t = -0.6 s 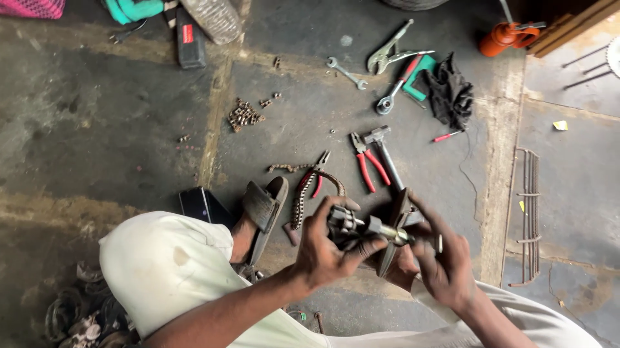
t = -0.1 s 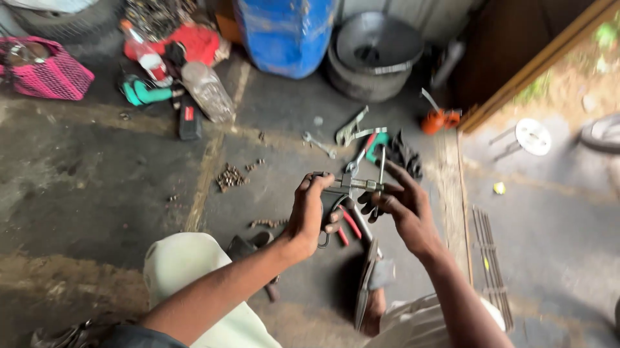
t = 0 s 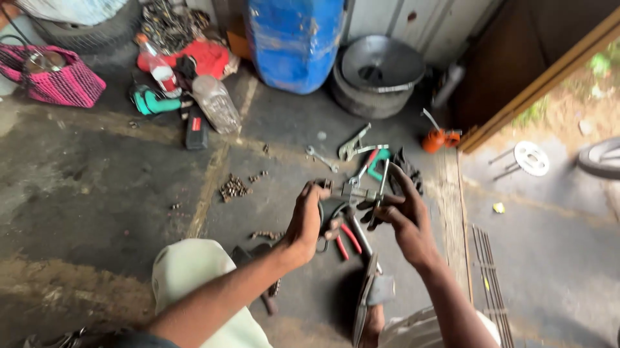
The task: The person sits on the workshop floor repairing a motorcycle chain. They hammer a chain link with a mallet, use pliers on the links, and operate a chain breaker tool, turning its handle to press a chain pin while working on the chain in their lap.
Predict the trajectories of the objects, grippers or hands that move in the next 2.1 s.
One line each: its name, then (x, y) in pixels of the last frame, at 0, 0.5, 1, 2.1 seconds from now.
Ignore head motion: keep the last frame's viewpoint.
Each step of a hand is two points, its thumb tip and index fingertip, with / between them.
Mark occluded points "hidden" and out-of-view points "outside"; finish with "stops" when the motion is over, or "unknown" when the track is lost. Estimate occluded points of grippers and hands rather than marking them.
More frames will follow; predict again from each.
metal chain breaker tool: (349, 194) (344, 199) (337, 201) (341, 211)
right hand: (383, 216)/(388, 170) (378, 224)/(374, 185) (363, 233)/(361, 192) (359, 232)/(364, 201)

